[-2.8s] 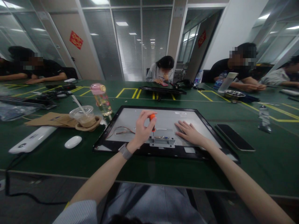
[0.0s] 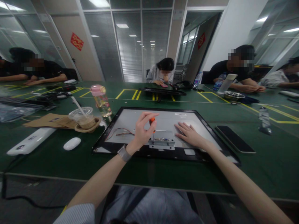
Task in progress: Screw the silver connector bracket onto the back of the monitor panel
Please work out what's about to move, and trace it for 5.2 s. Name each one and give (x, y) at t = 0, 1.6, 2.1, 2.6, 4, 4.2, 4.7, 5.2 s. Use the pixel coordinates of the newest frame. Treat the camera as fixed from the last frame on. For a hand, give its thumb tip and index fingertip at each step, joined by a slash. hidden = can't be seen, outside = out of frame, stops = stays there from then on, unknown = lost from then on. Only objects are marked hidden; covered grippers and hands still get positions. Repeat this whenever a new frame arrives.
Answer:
left hand: (154, 121)/(159, 116) (154, 118)/(156, 115) (154, 118)/(155, 115) (149, 117)/(155, 112) (157, 121)/(160, 114) stops

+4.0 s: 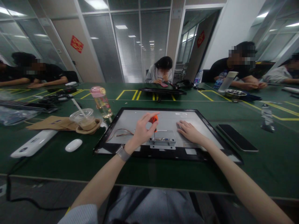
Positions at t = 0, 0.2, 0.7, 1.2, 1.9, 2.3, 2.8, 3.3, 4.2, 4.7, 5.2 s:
orange and black screwdriver: (155, 126) (156, 126) (155, 125) (155, 126) (156, 125) (156, 125) (158, 125) (162, 128) (175, 129) (169, 128) (172, 130)
left hand: (157, 121)/(160, 114) (158, 124)/(163, 115) (156, 122)/(161, 112) (157, 122)/(161, 112) (157, 124)/(161, 112) (157, 125)/(162, 113) (158, 122)/(156, 111) (163, 124)/(158, 116) (178, 121)/(187, 120) (176, 116)/(170, 119) (179, 122)/(172, 125)

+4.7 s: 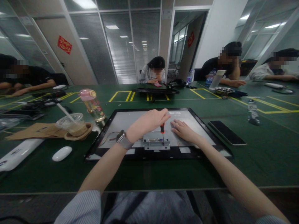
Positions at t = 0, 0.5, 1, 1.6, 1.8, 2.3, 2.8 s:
left hand: (169, 116)/(164, 119) (172, 122)/(165, 125) (169, 121)/(166, 123) (171, 123)/(168, 124) (173, 124)/(166, 127) (171, 121)/(166, 124) (174, 122)/(164, 123)

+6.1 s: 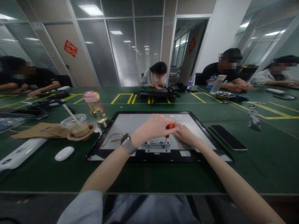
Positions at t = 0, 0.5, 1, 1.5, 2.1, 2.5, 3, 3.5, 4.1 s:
orange and black screwdriver: (168, 134) (163, 133) (159, 134) (161, 133) (160, 131) (153, 125) (143, 129) (145, 130) (146, 132)
left hand: (176, 129)/(172, 130) (167, 129)/(165, 128) (163, 134)/(163, 125) (162, 133)/(164, 121) (159, 131)/(162, 120) (152, 123)/(151, 111) (145, 126)/(142, 115) (147, 127)/(145, 117) (147, 128)/(149, 120)

